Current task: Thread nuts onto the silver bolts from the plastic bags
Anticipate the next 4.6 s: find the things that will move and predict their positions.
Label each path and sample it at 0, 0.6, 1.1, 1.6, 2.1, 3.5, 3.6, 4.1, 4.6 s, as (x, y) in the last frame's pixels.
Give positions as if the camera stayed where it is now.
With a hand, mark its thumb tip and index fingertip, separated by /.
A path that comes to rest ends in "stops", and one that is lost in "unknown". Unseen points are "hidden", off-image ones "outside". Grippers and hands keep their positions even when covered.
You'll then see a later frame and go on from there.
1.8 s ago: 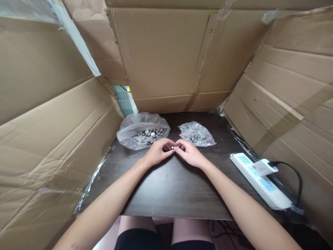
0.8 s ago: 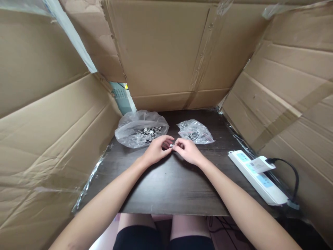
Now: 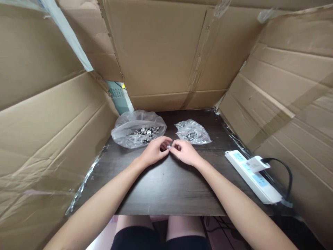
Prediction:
right hand: (170, 147)/(174, 152) (170, 145)/(174, 153) (171, 146)/(175, 154) (172, 145)/(175, 154) (170, 147)/(174, 153) (176, 143)/(176, 148) (175, 143)/(176, 147) (172, 145)/(172, 145) (172, 144)/(173, 149)

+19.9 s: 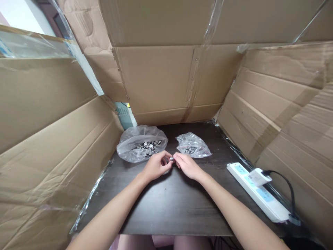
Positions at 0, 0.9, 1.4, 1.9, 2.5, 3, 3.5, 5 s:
left hand: (172, 162)/(173, 159) (149, 147)/(149, 144) (154, 149)/(156, 144) (173, 165)/(177, 160) (172, 163)/(176, 159) (172, 164)/(176, 160) (172, 163)/(176, 161) (163, 149)/(166, 152)
right hand: (174, 154)/(178, 164) (196, 148)/(194, 149) (191, 149)/(192, 150) (188, 150)/(188, 148) (188, 148)/(187, 149) (192, 154)/(191, 151) (195, 149)/(193, 151) (172, 161)/(171, 163)

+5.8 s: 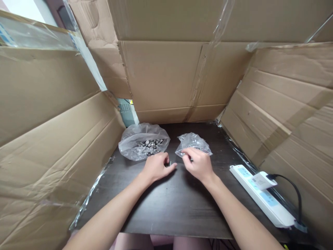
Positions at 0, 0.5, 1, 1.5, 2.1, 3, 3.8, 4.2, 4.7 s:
right hand: (187, 153)/(181, 155) (198, 149)/(196, 153) (195, 151)/(193, 155) (194, 152)/(191, 154) (189, 151)/(186, 150) (202, 151)/(205, 148) (195, 151)/(193, 150) (187, 148)/(189, 140) (186, 147)/(187, 140)

